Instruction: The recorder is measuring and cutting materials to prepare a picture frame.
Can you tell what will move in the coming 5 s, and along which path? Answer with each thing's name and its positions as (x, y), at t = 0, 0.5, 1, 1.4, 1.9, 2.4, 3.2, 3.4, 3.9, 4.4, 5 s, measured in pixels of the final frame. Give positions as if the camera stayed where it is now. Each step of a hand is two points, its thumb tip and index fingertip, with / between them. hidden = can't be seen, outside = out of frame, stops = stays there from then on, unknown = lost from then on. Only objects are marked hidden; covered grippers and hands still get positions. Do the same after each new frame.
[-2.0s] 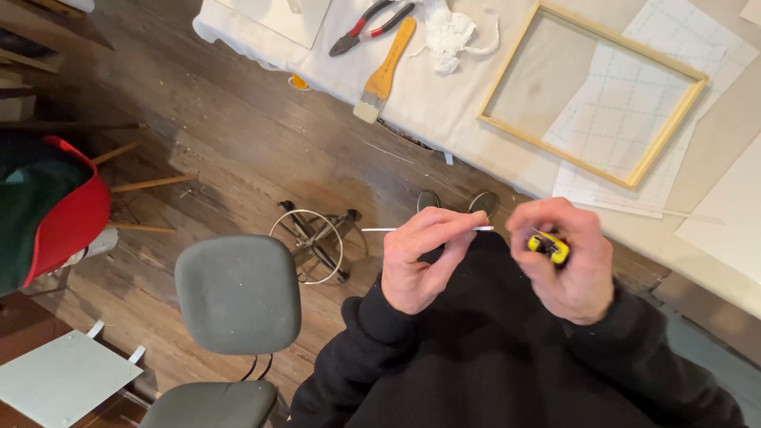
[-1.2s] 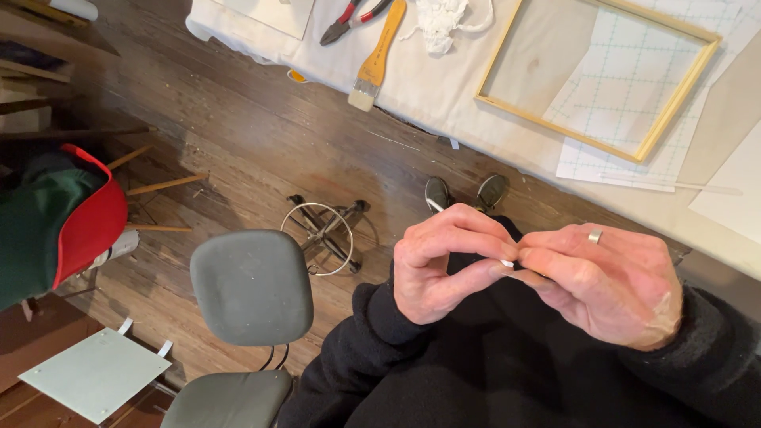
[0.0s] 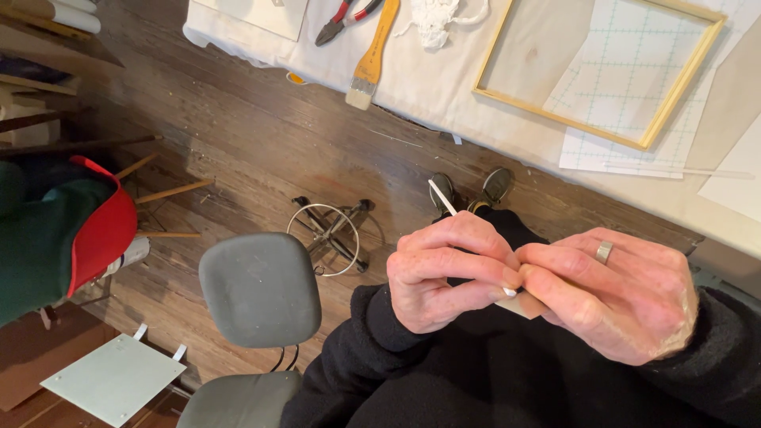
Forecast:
thin white spacer strip: (470, 235) (469, 235) (469, 234) (463, 239) (419, 245) (430, 253) (508, 197) (508, 187) (474, 142) (465, 142) (492, 126)
yellow and black utility knife: (541, 309) (541, 308) (542, 310) (547, 305) (555, 305) (569, 299) (633, 251) (610, 251) (577, 212) (566, 225) (566, 227)
left hand: (511, 296)/(511, 275) (512, 294)/(512, 275) (512, 298)/(514, 278) (515, 296)/(517, 275) (519, 301)/(524, 278) (534, 298)/(537, 276) (626, 227)/(634, 208) (617, 216)/(624, 203) (525, 178)/(540, 166) (511, 170)/(529, 154) (544, 159)/(565, 143)
right hand: (511, 293)/(528, 265) (512, 294)/(529, 265) (507, 295)/(527, 265) (506, 293)/(529, 261) (522, 296)/(538, 269) (526, 288)/(543, 267) (597, 235)/(615, 228) (585, 240)/(590, 229) (557, 199)/(594, 168) (545, 208)/(551, 214) (561, 222)/(571, 209)

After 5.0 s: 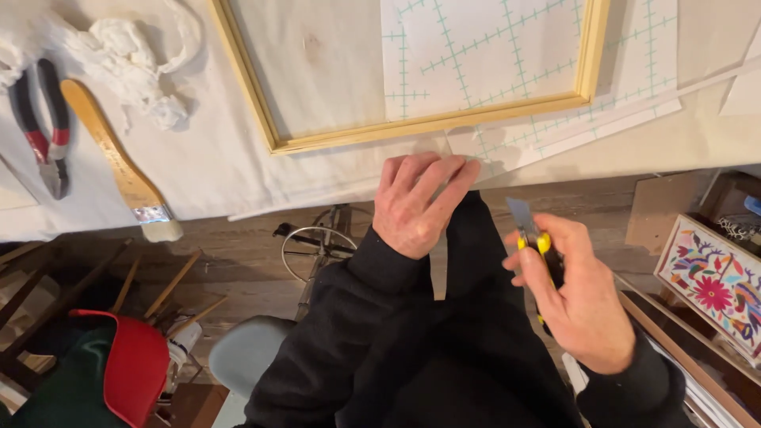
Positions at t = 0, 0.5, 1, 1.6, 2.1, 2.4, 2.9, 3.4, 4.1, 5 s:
yellow and black utility knife: (537, 256) (517, 230) (501, 221) (499, 223) (499, 225) (499, 227) (496, 230) (493, 231) (491, 226) (501, 233)
right hand: (527, 253)/(536, 217) (502, 234)/(525, 186) (490, 220)/(498, 177) (490, 221)/(495, 177) (490, 222)/(493, 180) (489, 223)/(491, 181) (485, 223)/(487, 176) (483, 224)/(485, 179) (483, 226)/(487, 181) (492, 238)/(503, 196)

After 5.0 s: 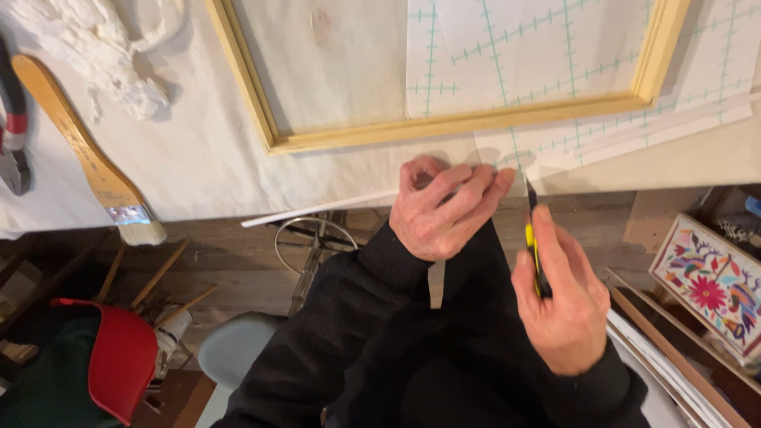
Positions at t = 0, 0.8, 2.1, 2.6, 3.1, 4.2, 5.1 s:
yellow and black utility knife: (536, 247) (523, 237) (525, 243) (531, 251) (521, 241) (542, 237) (582, 229)
right hand: (523, 251)/(542, 207) (515, 238)/(526, 191) (516, 242)/(528, 192) (520, 244)/(525, 194) (511, 241)/(526, 192) (526, 244)/(525, 192) (540, 227)/(616, 179)

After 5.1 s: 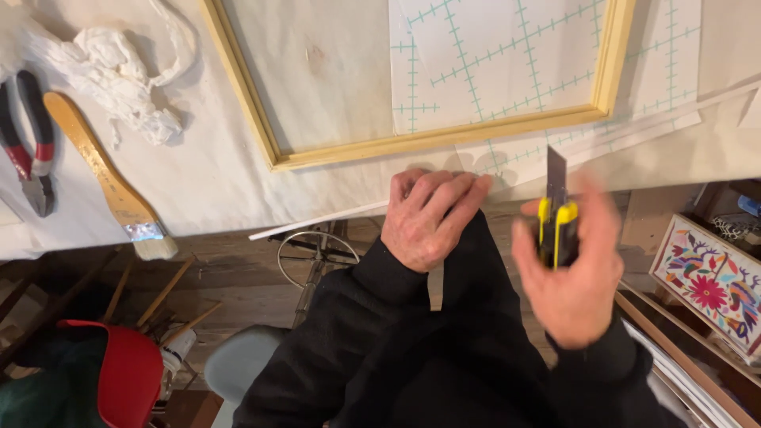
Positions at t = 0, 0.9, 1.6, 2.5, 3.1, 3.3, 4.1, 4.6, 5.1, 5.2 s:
thin white spacer strip: (369, 206) (371, 285) (300, 419) (379, 353) (537, 260) (551, 325) (498, 381) (476, 393) (422, 348) (409, 352)
yellow and black utility knife: (556, 224) (541, 195) (408, 226) (591, 384) outside outside outside outside outside outside
left hand: (466, 206)/(485, 175) (463, 296)/(467, 292) (347, 396)/(333, 400) (512, 380)/(505, 365) (438, 289)/(422, 266) (369, 354)/(348, 344) outside/(279, 412) outside outside/(580, 422) outside/(649, 386)
right hand: (520, 224)/(583, 176) (511, 190)/(545, 153) (400, 234)/(396, 217) (531, 363)/(540, 356) outside outside outside outside (747, 380)/outside (736, 391)/outside

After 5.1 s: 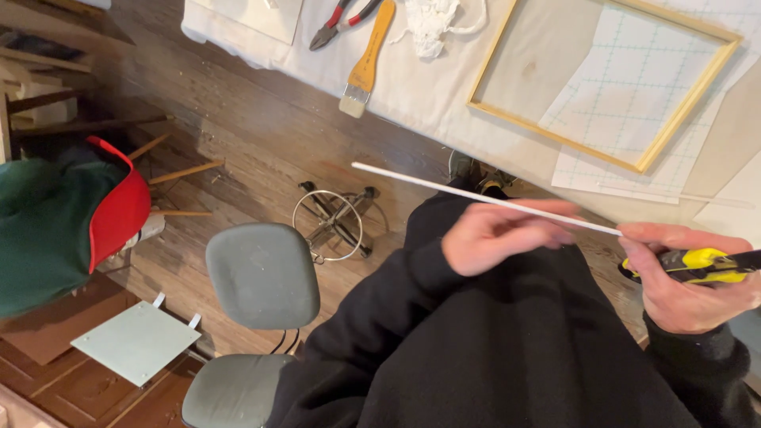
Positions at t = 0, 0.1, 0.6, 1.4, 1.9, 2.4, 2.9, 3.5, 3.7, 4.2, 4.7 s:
thin white spacer strip: (487, 200) (485, 194) (477, 187) (416, 192) (378, 221) (402, 211) (395, 209) (400, 209) (400, 209) (364, 203) (331, 226)
yellow and black utility knife: (696, 265) (692, 263) (680, 256) (585, 222) (544, 221) (577, 216) (515, 210) (433, 217) (423, 218) (520, 230) (556, 223)
left hand: (539, 235)/(569, 208) (571, 235)/(592, 223) (475, 185)/(492, 186) (494, 246)/(500, 206) (451, 230)/(453, 219) (202, 235)/(247, 219) (327, 214)/(335, 211) (368, 216)/(365, 203) (368, 207)/(372, 199) (269, 187)/(288, 181) (248, 228)/(263, 219)
right hand: (627, 231)/(638, 232) (623, 226)/(640, 232) (620, 232)/(648, 228) (533, 216)/(553, 203) (499, 226)/(512, 207) (530, 218)/(543, 200) (483, 218)/(505, 205) (389, 228)/(392, 204) (384, 217)/(399, 216) (484, 224)/(500, 223) (521, 234)/(523, 206)

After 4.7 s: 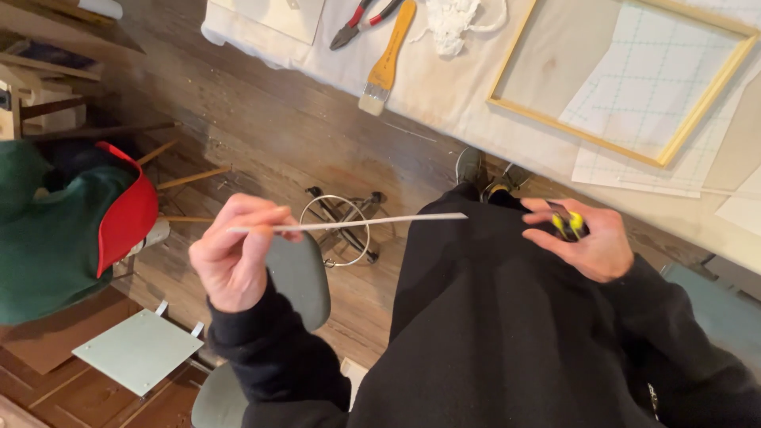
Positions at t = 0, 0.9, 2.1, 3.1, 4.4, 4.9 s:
thin white spacer strip: (347, 224) (410, 217) (441, 210) (542, 171) (572, 138) (571, 140)
yellow and black utility knife: (567, 224) (602, 236) (646, 236) (685, 230) (683, 181) (687, 180)
left hand: (265, 224)/(280, 216) (289, 200)/(309, 188) (333, 192)/(334, 186) (466, 157)/(467, 150) (490, 124)/(494, 115) (490, 120)/(493, 115)
right hand: (532, 235)/(534, 207) (548, 235)/(549, 222) (583, 229)/(582, 226) (649, 207)/(654, 204) (655, 171)/(663, 172) (658, 173)/(674, 166)

